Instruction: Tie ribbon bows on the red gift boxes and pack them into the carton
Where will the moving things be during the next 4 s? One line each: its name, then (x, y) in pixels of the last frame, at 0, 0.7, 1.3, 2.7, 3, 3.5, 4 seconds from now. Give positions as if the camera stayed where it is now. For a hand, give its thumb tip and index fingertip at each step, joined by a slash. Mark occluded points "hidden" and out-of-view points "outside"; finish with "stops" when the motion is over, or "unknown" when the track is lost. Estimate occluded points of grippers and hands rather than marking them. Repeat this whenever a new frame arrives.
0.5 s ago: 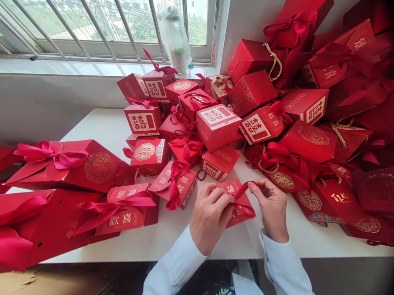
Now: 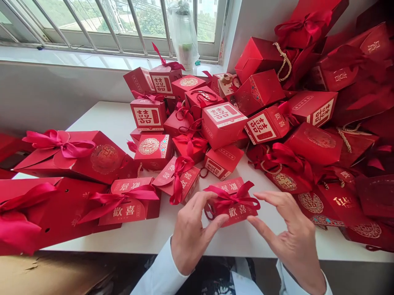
left hand: (223, 213)/(218, 201) (222, 213)/(224, 219) (224, 216)/(225, 225) (234, 198)/(236, 202) (231, 197)/(234, 201) (228, 213)/(223, 204) (225, 213)/(222, 224)
right hand: (252, 216)/(257, 197) (238, 203)/(233, 201) (239, 205)/(231, 203) (247, 207)/(242, 207) (246, 209)/(240, 207) (248, 208)/(250, 194) (238, 203)/(232, 204)

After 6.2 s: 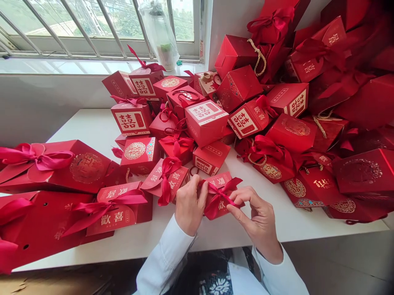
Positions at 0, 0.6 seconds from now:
left hand: (205, 181)/(205, 192) (214, 189)/(213, 178)
right hand: (230, 205)/(235, 210) (230, 198)/(232, 195)

